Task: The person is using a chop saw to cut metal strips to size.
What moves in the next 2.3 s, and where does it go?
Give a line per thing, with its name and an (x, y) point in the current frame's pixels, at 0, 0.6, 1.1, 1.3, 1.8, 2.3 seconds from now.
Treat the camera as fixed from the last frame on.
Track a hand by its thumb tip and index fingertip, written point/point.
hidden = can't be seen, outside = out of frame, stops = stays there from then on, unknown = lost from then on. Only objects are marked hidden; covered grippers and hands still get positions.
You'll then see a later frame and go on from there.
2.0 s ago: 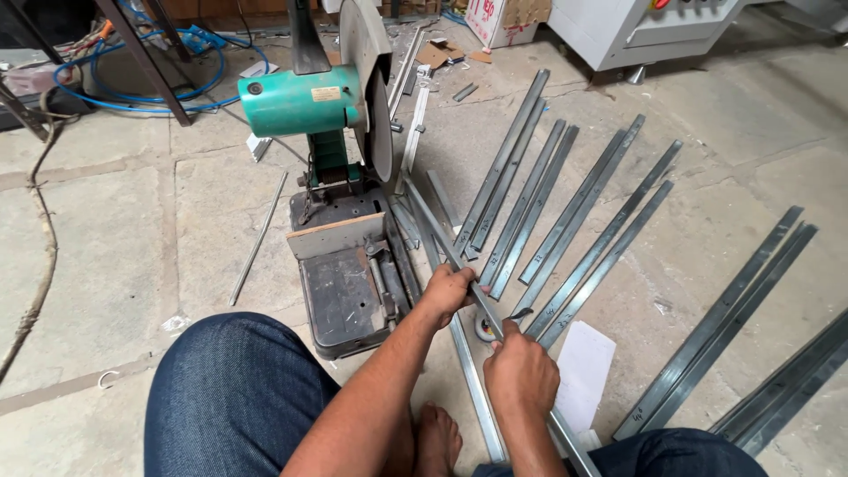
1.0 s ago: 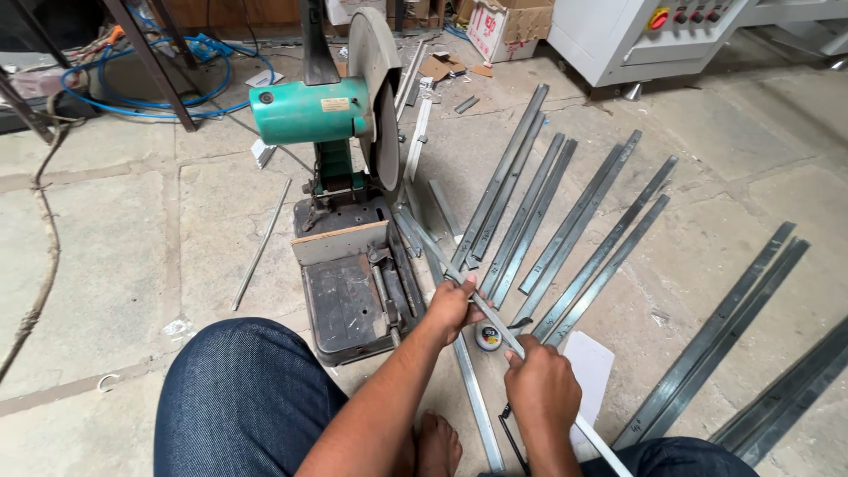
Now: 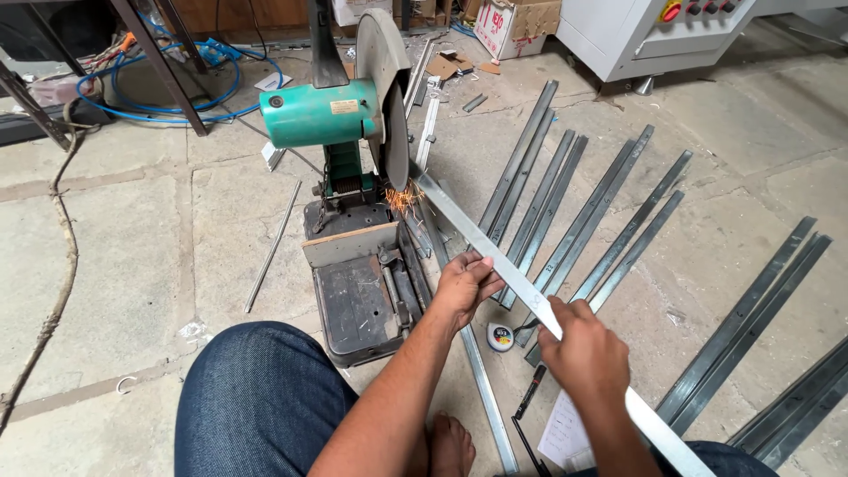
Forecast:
long galvanized metal strip: (530, 294) (542, 322) (708, 402) (731, 422) (735, 203) (497, 231)
left hand: (487, 258)/(488, 256) (513, 265)/(482, 267) (727, 390)/(718, 336) outside/(804, 425) (796, 228)/(780, 207) (442, 188)/(471, 186)
right hand: (551, 334)/(556, 301) (566, 324)/(541, 347) (595, 337)/(605, 334) (606, 341)/(616, 339) (607, 322)/(607, 308) (630, 325)/(664, 302)

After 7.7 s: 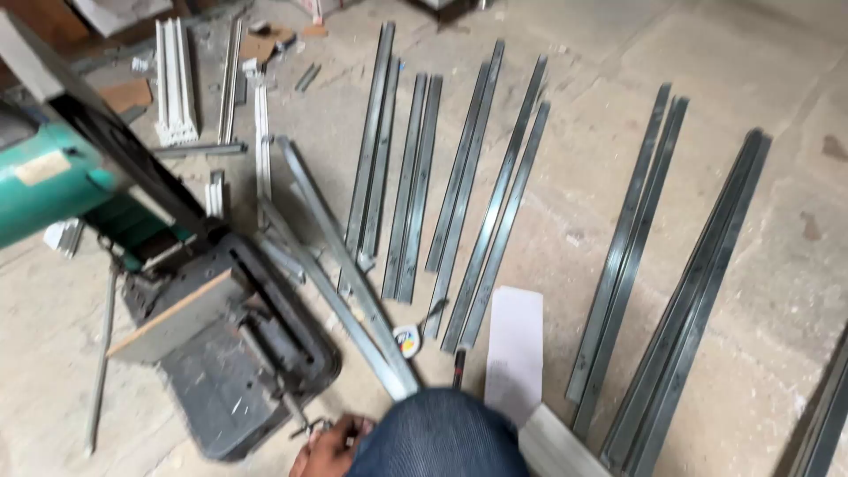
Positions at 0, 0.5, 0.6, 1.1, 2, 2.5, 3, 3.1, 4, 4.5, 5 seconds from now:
long galvanized metal strip: (355, 331) (355, 331) (355, 331) (355, 331) (344, 378) (360, 243) (359, 337) (345, 344) (359, 338) (356, 347) (352, 346)
left hand: (366, 436)/(364, 431) (367, 453)/(364, 451) (368, 455)/(365, 454) (372, 414)/(369, 423) (345, 370)/(354, 363) (347, 259)/(348, 280) (332, 295)/(355, 305) (322, 299)/(347, 306) (321, 280)/(329, 279) (323, 288)/(325, 293) (324, 290)/(333, 287)
right hand: (451, 462)/(457, 456) (426, 340)/(438, 329) (417, 339)/(431, 327) (403, 450)/(414, 420) (406, 461)/(415, 457) unknown

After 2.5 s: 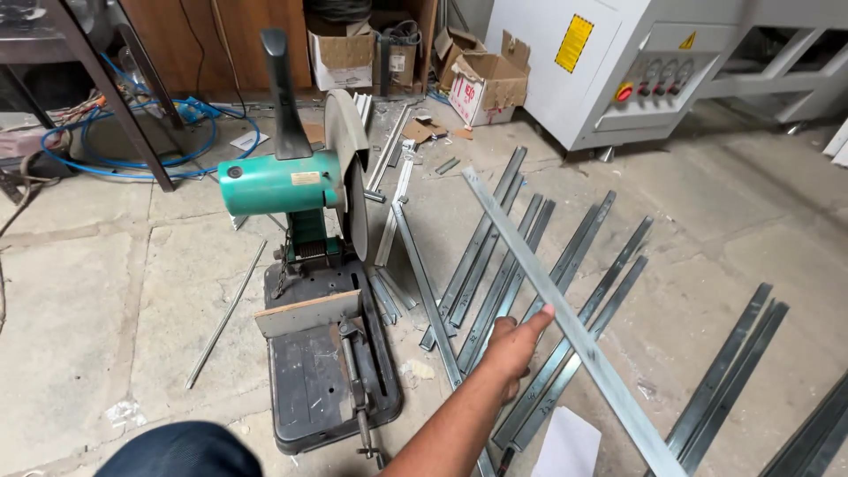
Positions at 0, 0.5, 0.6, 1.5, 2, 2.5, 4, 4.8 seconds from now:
long galvanized metal strip: (556, 305) (514, 373) (509, 373) (525, 375) (520, 380) (514, 378) (521, 371) (494, 384)
left hand: (546, 312)/(521, 325) (499, 330)/(513, 346) (489, 329)/(504, 344) (493, 314)/(497, 316) (495, 321)/(492, 325) (490, 323)/(495, 324) (505, 320)/(484, 339) (471, 334)/(466, 339)

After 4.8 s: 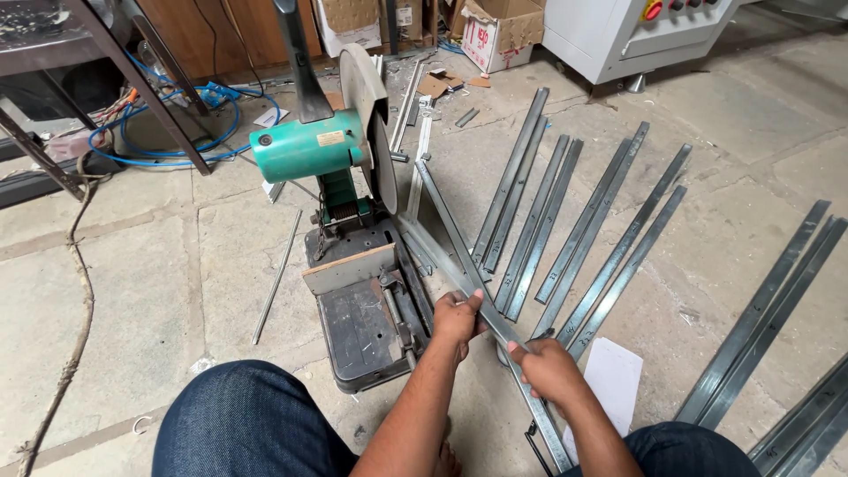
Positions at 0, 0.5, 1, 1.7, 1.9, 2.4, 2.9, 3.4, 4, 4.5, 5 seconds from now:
long galvanized metal strip: (504, 331) (518, 325) (513, 331) (532, 326) (515, 340) (471, 338) (465, 331) stops
left hand: (478, 291)/(475, 296) (489, 278)/(484, 291) (487, 280)/(488, 286) (489, 280)/(496, 281) (495, 295)/(498, 297) (460, 297)/(457, 295) (447, 281)/(448, 282) (439, 275)/(443, 281) (447, 278)/(448, 280) (444, 279)/(446, 284) (442, 276)/(441, 280)
right hand: (510, 343)/(514, 365) (521, 317)/(513, 356) (522, 356)/(528, 340) (552, 368)/(546, 322) (525, 377)/(536, 344) (468, 368)/(479, 343) (456, 357)/(472, 338) (450, 350)/(466, 329) (454, 347)/(468, 332) (454, 353)/(473, 338) (450, 347)/(468, 331)

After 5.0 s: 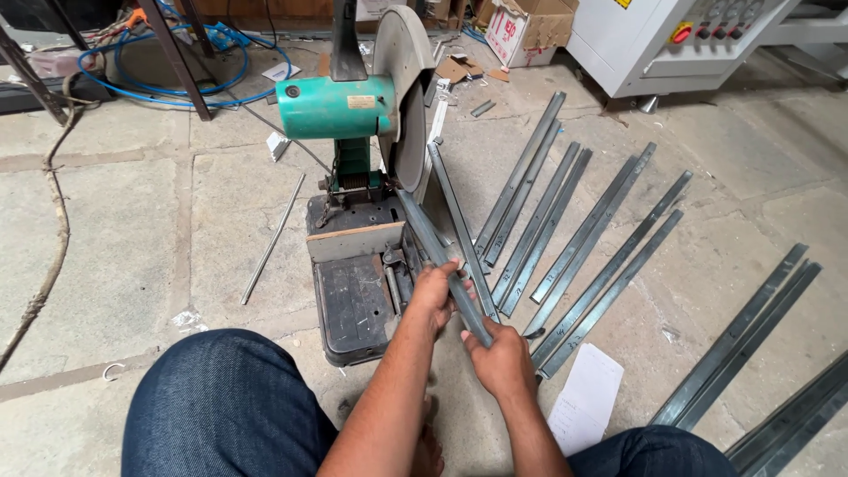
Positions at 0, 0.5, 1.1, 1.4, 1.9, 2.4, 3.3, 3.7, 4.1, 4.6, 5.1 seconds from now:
long galvanized metal strip: (474, 318) (472, 319) (478, 319) (504, 334) (519, 349) (499, 339) (617, 273) (630, 145) (576, 303) (550, 314) (548, 305)
left hand: (456, 260)/(454, 264) (456, 260)/(453, 262) (469, 264)/(464, 267) (493, 282)/(494, 293) (490, 290)/(493, 287) (471, 278)/(472, 272) (538, 298)/(522, 284) (623, 326)/(596, 274) (536, 281)/(517, 278) (515, 257)/(519, 256) (503, 246)/(514, 249)
right hand: (465, 334)/(481, 319) (464, 339)/(486, 322) (473, 337)/(490, 323) (508, 376)/(521, 336) (517, 388)/(542, 378) (492, 380)/(511, 368) (607, 287)/(582, 255) (640, 189)/(678, 154) (582, 315)/(596, 324) (546, 328)/(565, 312) (541, 315)/(555, 300)

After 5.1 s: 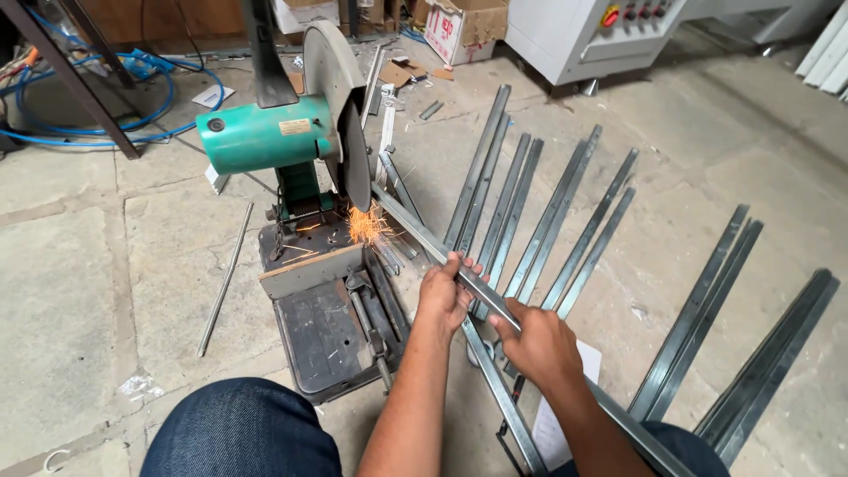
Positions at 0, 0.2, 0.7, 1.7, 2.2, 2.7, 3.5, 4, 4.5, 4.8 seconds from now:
long galvanized metal strip: (501, 307) (503, 308) (504, 311) (506, 313) (497, 326) (450, 333) (439, 330) stops
left hand: (451, 252)/(463, 254) (446, 253)/(463, 254) (466, 249)/(468, 262) (470, 266)/(471, 260) (464, 286)/(466, 275) (421, 285)/(431, 282) (412, 276)/(419, 276) stops
right hand: (493, 320)/(505, 303) (491, 321)/(506, 299) (508, 329)/(514, 311) (516, 338)/(517, 322) (494, 342)/(512, 328) (436, 346)/(453, 336) (423, 345)/(444, 337) (423, 337)/(441, 326) stops

